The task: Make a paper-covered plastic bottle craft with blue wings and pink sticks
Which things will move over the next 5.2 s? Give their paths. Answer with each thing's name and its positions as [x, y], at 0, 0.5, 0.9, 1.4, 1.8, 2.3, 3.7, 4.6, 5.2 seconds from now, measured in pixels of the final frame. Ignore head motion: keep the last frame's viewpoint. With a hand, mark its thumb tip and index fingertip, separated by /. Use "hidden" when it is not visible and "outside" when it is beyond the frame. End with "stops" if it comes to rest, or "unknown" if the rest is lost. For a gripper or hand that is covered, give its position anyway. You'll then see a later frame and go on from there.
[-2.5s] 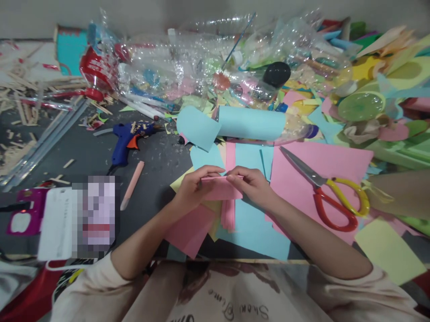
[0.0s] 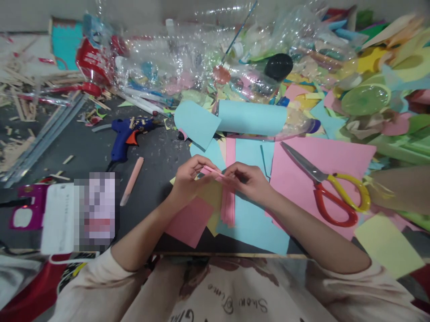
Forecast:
pink paper rolled into a stick: [218, 175] [218, 175] [221, 175] [223, 174] [225, 174] [235, 165] [243, 152] [241, 154] [236, 158]
blue hot glue gun: [126, 133] [126, 133] [126, 133] [126, 133] [126, 133] [125, 129] [193, 150] [195, 151] [190, 146]
left hand: [222, 173]/[214, 171] [222, 173]/[220, 163] [229, 189]/[221, 153] [231, 194]/[226, 153] [235, 203]/[231, 156] [142, 132]/[129, 139] [187, 163]/[182, 156] [186, 160]/[183, 157] [183, 158]/[180, 150]
right hand: [220, 177]/[224, 182] [217, 184]/[222, 188] [218, 179]/[224, 183] [218, 179]/[224, 182] [220, 179]/[226, 178] [235, 163]/[237, 164] [241, 152]/[243, 154] [240, 153]/[241, 156] [236, 158]/[238, 160]

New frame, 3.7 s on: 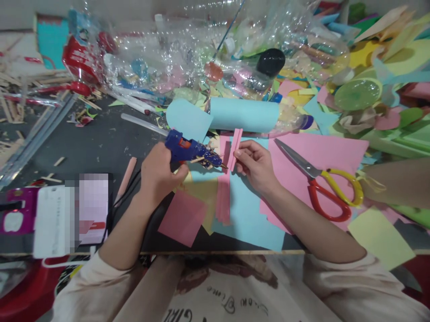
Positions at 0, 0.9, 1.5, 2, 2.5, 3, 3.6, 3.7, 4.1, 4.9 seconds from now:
pink paper rolled into a stick: [235, 150] [234, 152] [229, 156] [225, 161] [223, 164] [223, 166] [227, 159] [227, 160] [227, 159] [221, 167]
blue hot glue gun: [186, 149] [188, 150] [183, 145] [177, 141] [170, 139] [96, 117] [115, 126] [114, 130] stops
left hand: [181, 162]/[175, 155] [180, 159]/[176, 157] [177, 157]/[173, 149] [174, 155]/[170, 147] [167, 153]/[164, 144] [123, 142]/[91, 119] [133, 132]/[106, 112] [149, 132]/[135, 111] [229, 174]/[219, 150] [218, 174]/[207, 144]
right hand: [233, 150]/[236, 152] [232, 151]/[235, 153] [228, 156]/[231, 158] [224, 162]/[228, 164] [222, 166]/[225, 167] [221, 167]/[225, 168] [225, 162]/[229, 163] [225, 161]/[229, 163] [224, 160]/[231, 163] [224, 170]/[228, 146]

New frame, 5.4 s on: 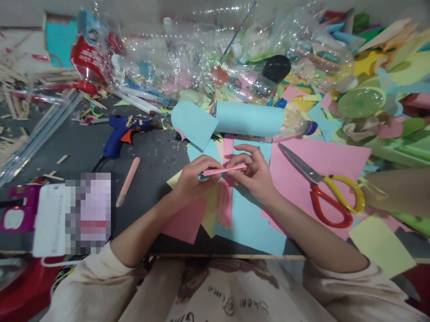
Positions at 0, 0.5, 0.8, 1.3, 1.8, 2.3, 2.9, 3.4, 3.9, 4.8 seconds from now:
left hand: [224, 175]/[222, 171] [224, 176]/[221, 175] [223, 172]/[219, 174] [220, 171]/[213, 163] [217, 167]/[211, 167] [217, 168]/[207, 166] [219, 170]/[216, 170] [187, 145]/[188, 162] [222, 177]/[214, 152] [220, 174]/[213, 153]
right hand: [227, 170]/[235, 150] [225, 172]/[226, 174] [225, 172]/[227, 173] [225, 170]/[231, 173] [227, 167]/[233, 171] [228, 167]/[233, 170] [225, 170]/[230, 172] [226, 168]/[231, 171] [225, 170]/[229, 172] [226, 169]/[224, 172]

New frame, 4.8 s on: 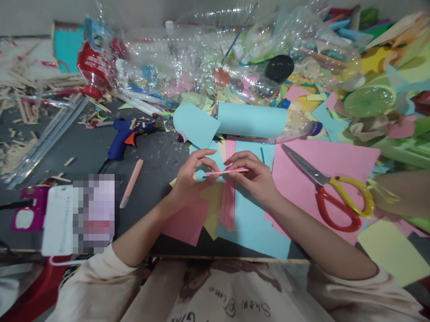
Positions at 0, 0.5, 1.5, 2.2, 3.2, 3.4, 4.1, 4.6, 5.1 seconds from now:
pink paper rolled into a stick: [226, 171] [228, 169] [228, 168] [221, 171] [219, 174] [220, 172] [221, 171] [223, 167] [225, 162]
left hand: [222, 176]/[215, 155] [220, 174]/[214, 154] [220, 173]/[209, 170] [221, 176]/[212, 160] [223, 174]/[219, 167] [223, 173]/[219, 173] [222, 171]/[219, 174] [215, 166]/[213, 170] [210, 161]/[208, 162]
right hand: [228, 171]/[226, 174] [229, 170]/[229, 172] [230, 168]/[230, 171] [227, 174]/[224, 170] [227, 175]/[220, 171] [228, 174]/[222, 170] [229, 172]/[225, 171] [233, 166]/[234, 166] [238, 161]/[237, 160]

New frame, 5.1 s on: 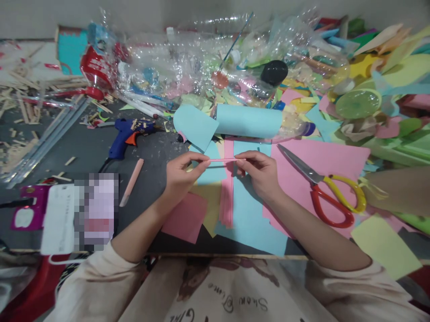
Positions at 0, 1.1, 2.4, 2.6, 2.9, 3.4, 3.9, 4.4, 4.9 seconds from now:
pink paper rolled into a stick: [223, 160] [211, 156] stops
small pink paper square: [185, 218] [191, 216] [226, 188] [219, 185] [223, 185] [220, 186] [222, 185] [224, 187] [222, 191]
left hand: [209, 160]/[207, 161] [195, 149]/[197, 156] [222, 175]/[216, 167] [214, 167]/[216, 168] [212, 166]/[217, 165] [210, 166]/[220, 167] [216, 169]/[218, 166] [216, 169]/[219, 171] [220, 176]/[223, 175]
right hand: [235, 159]/[235, 159] [197, 212]/[189, 212] [230, 167]/[228, 161] [227, 170]/[226, 162] [231, 165]/[230, 166] [230, 164]/[223, 169] [225, 169]/[223, 168] [226, 170]/[225, 171] [223, 175]/[222, 176]

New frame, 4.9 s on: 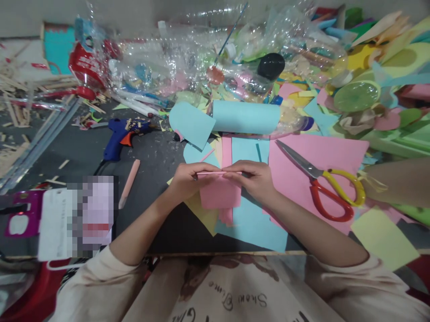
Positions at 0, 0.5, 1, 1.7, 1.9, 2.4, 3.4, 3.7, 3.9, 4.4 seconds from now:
small pink paper square: [220, 190] [217, 186] [222, 184] [220, 181] [220, 178] [223, 187] stops
left hand: [218, 174]/[221, 174] [216, 169]/[220, 169] [213, 166]/[217, 162] [212, 163]/[213, 162] [211, 162]/[211, 160] [216, 170]/[218, 167] [213, 166]/[216, 165] [216, 169]/[219, 167] stops
right hand: [222, 173]/[220, 174] [223, 168]/[221, 169] [228, 164]/[226, 166] [231, 163]/[228, 163] [232, 159]/[231, 159] [224, 168]/[222, 170] [225, 168]/[224, 166] [224, 169]/[222, 170] stops

